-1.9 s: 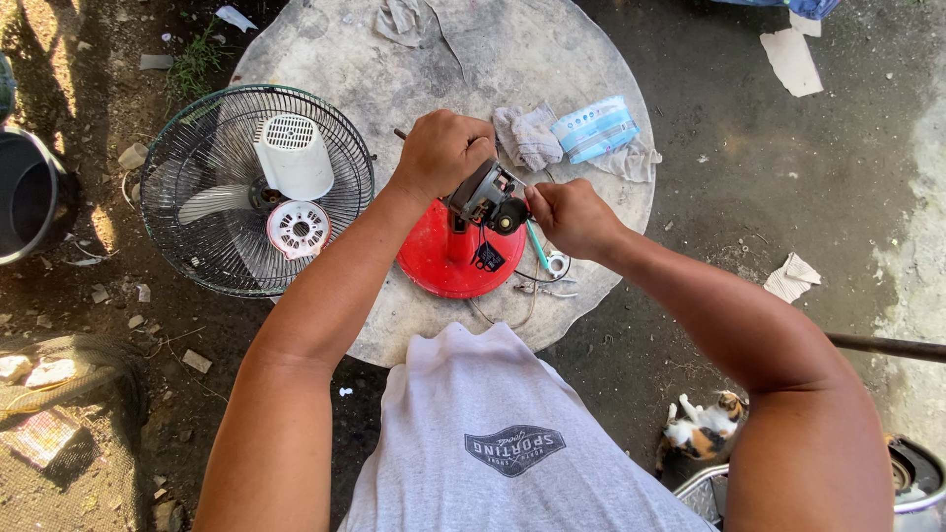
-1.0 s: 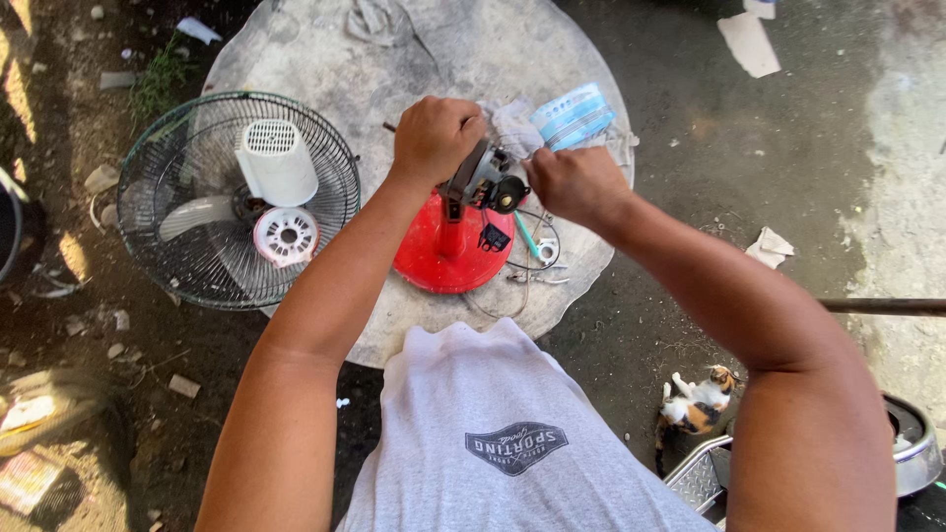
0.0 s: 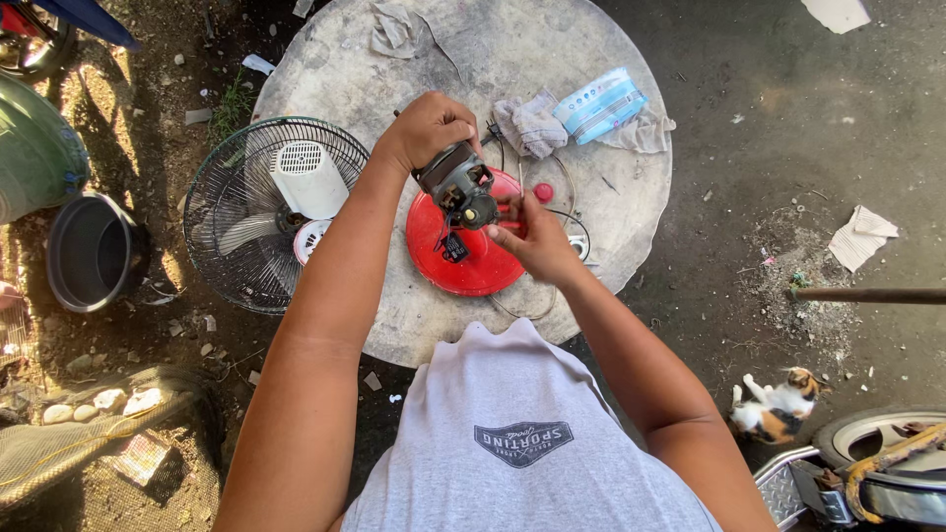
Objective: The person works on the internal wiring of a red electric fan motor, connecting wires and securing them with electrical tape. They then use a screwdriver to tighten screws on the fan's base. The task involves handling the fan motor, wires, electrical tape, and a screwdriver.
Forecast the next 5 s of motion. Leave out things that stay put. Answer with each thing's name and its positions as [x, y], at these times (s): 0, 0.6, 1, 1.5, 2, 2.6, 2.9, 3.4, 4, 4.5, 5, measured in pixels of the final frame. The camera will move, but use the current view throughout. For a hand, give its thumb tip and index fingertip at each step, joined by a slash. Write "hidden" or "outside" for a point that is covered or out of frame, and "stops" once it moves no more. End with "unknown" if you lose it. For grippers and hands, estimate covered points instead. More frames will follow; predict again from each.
red fan stand with motor: [463, 222] [462, 220] [469, 219] [473, 217] [476, 231] [554, 245] [644, 225] [637, 227] [638, 224] [597, 204] [564, 188]
thin metal screwdriver: [522, 185] [504, 173] [508, 175] [505, 211] hidden hidden hidden hidden hidden hidden hidden
left hand: [469, 134]/[474, 148] [474, 112]/[477, 133] [473, 112]/[480, 135] [450, 77]/[470, 97] [424, 163]/[427, 139] [358, 140]/[372, 119] [403, 190]/[416, 175] [406, 221]/[419, 205] [407, 213]/[425, 208] [444, 243]/[435, 232] [476, 194]/[463, 171]
right hand: [490, 231]/[500, 207] [481, 202]/[497, 215] [482, 193]/[488, 212] [462, 263]/[492, 236] [453, 253]/[476, 219] [521, 263]/[532, 226] [576, 259]/[563, 225] [572, 272]/[554, 231] [573, 267]/[557, 229] [555, 271]/[538, 248] [507, 266]/[513, 249]

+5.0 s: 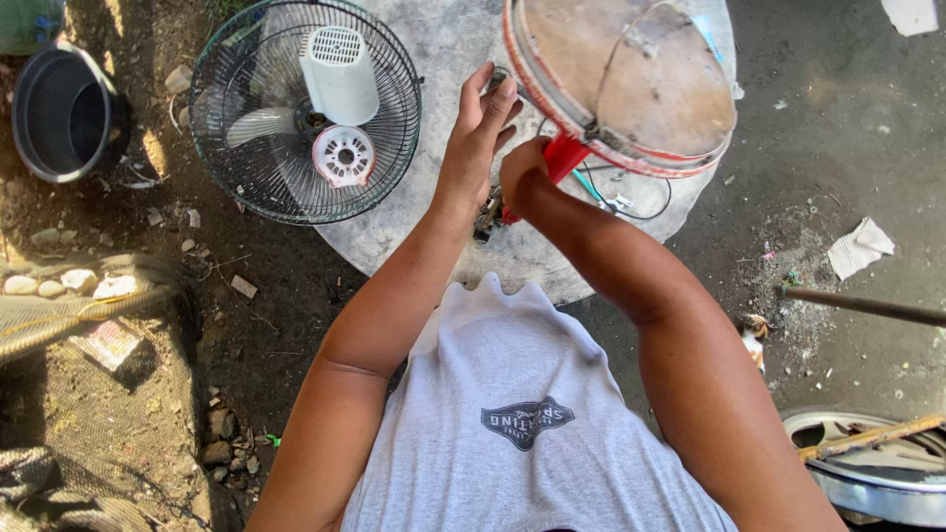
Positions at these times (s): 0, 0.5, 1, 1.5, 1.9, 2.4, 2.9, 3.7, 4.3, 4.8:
red fan stand with motor: [599, 111] [590, 105] [580, 113] [544, 102] [537, 106] [529, 106] [536, 116] [570, 140] [616, 163] [540, 159]
thin metal screwdriver: hidden hidden hidden [708, 28] [655, 111] [604, 192] [677, 141] [721, 178] [731, 236] [665, 216]
left hand: [507, 91]/[493, 64] [543, 95]/[500, 51] [501, 99]/[483, 42] [432, 96]/[421, 35] [425, 94]/[411, 37] [412, 66]/[416, 44] [430, 91]/[413, 40] [481, 192]/[518, 200] [498, 118]/[518, 114] [488, 77]/[451, 40]
right hand: [518, 188]/[528, 170] [488, 200]/[501, 186] [620, 195]/[621, 178] [686, 39]/[671, 15] [695, 19]/[683, 29] [582, 231]/[580, 231] [679, 136]/[645, 137] [669, 198]/[709, 142] [701, 247]/[741, 178] [612, 229]/[613, 219]

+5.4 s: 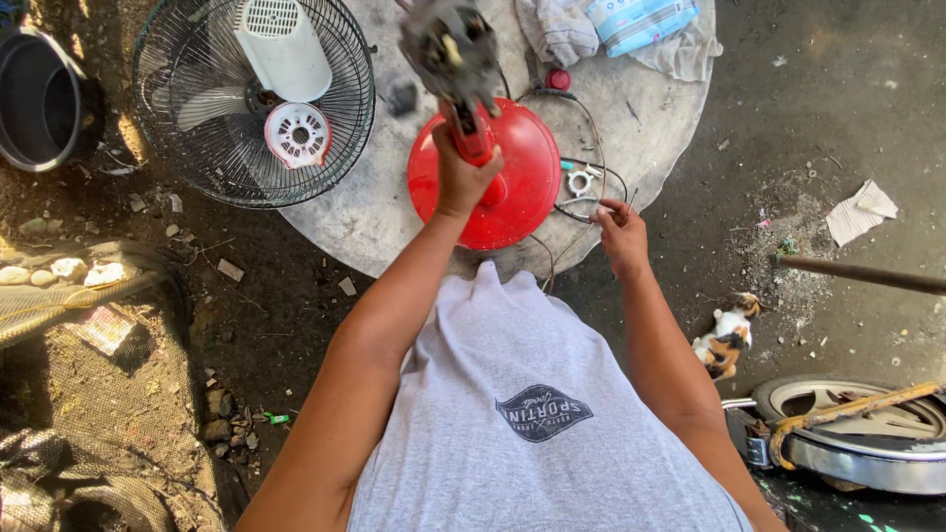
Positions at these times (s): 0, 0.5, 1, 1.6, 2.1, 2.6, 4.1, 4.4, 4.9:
red fan stand with motor: [476, 145] [502, 147] [513, 147] [487, 167] [496, 177] [502, 171] [479, 173] [457, 167] [453, 163]
thin metal screwdriver: [603, 189] [667, 181] [608, 126] [537, 168] [563, 145] [594, 118] [588, 155] [590, 154] [581, 179]
small black capacitor: hidden [504, 153] [495, 145] [465, 128] [494, 115] [509, 145] [511, 154] [514, 151] [515, 165]
left hand: [499, 146]/[461, 118] [523, 188]/[490, 137] [507, 157]/[484, 129] [473, 143]/[454, 113] [500, 134]/[473, 102] [518, 188]/[492, 136] [403, 173]/[395, 141] [388, 213]/[385, 205] [405, 228]/[407, 225]
right hand: [598, 207]/[598, 200] [628, 171]/[623, 162] [564, 143]/[580, 88] [480, 185]/[511, 147] [528, 162]/[539, 118] [529, 163]/[532, 140] [517, 181]/[519, 143] [520, 176]/[522, 140] [517, 191]/[523, 154]

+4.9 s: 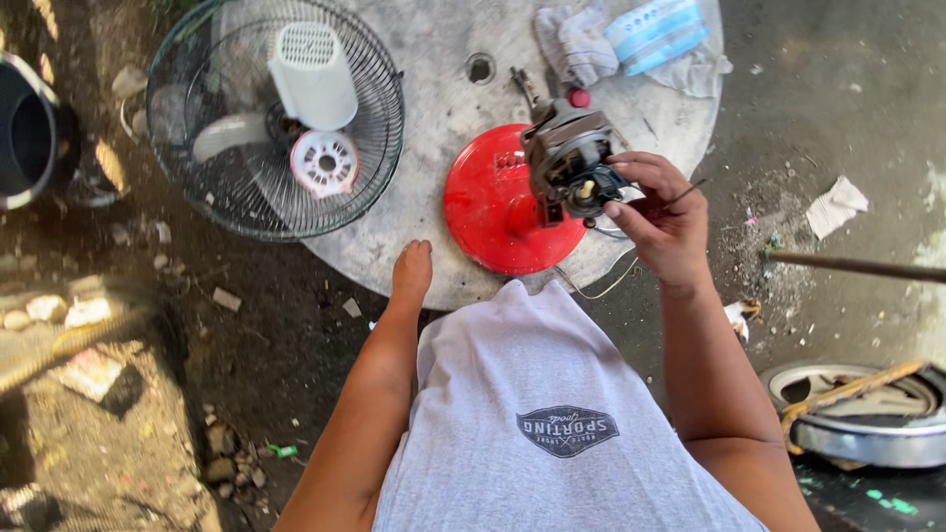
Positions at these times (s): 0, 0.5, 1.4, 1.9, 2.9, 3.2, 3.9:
red fan stand with motor: [535, 185] [554, 195] [590, 189] [586, 193] [589, 193] [590, 195] [581, 202]
thin metal screwdriver: [684, 194] [672, 201] [661, 160] [671, 165] hidden hidden [641, 212]
left hand: [429, 245]/[431, 241] [468, 193]/[464, 184] [592, 206]/[592, 205] [620, 200]/[614, 197] [609, 197]/[595, 189] [608, 195]/[599, 186] [598, 203]/[609, 190]
right hand: [609, 209]/[619, 172] [604, 222]/[608, 186] [611, 201]/[608, 171] [615, 208]/[614, 184] [655, 199]/[656, 175] [618, 204]/[618, 191] [645, 201]/[635, 198]

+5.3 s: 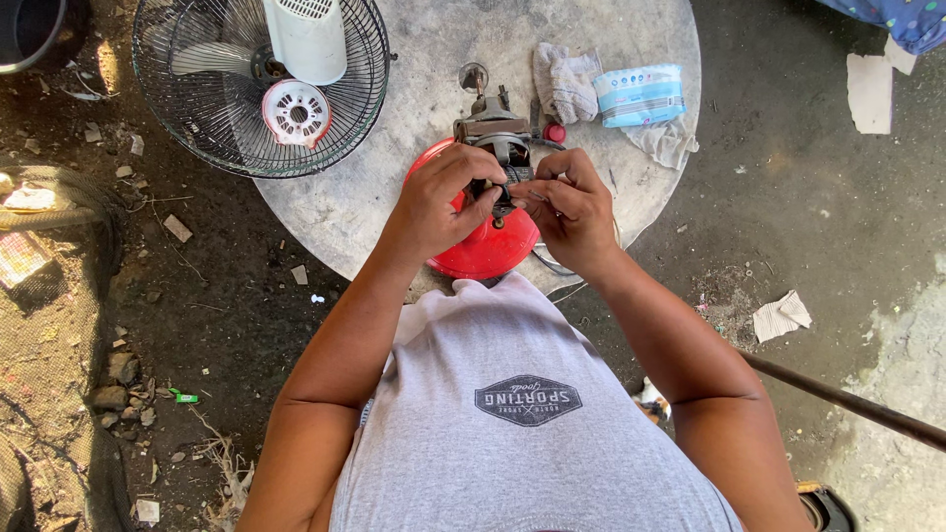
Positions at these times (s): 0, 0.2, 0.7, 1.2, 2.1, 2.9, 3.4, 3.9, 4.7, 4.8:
thin metal screwdriver: [532, 182] [532, 187] hidden hidden [529, 187] [524, 215] [523, 215] [522, 216] [539, 200] [541, 198]
left hand: [496, 192]/[495, 175] [497, 196]/[497, 179] [494, 195]/[501, 170] [496, 200]/[501, 177] [494, 207]/[503, 185] [494, 195]/[496, 188] [493, 206]/[519, 178] [496, 202]/[509, 187] [491, 204]/[509, 193] [491, 204]/[509, 195]
right hand: [520, 198]/[515, 186] [532, 202]/[515, 191] [534, 200]/[519, 189] [522, 198]/[517, 189] [541, 208]/[515, 194] [519, 201]/[516, 194] [540, 204]/[519, 194] [522, 205]/[518, 196] [529, 220]/[518, 205] [534, 207]/[527, 184]

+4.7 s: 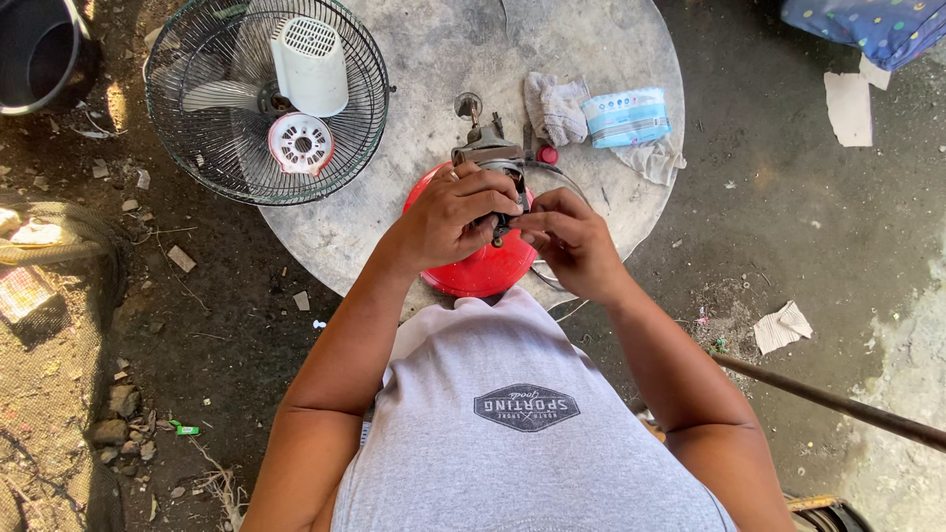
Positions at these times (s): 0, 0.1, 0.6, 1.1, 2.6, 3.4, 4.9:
thin metal screwdriver: [540, 217] [542, 215] [554, 202] [536, 202] [519, 191] stops
right hand: [530, 238]/[519, 224] [535, 225]/[527, 204] [592, 205]/[586, 189] [560, 206]/[555, 193] [523, 188]/[526, 174] [527, 171]/[545, 162] [520, 189]/[552, 167]

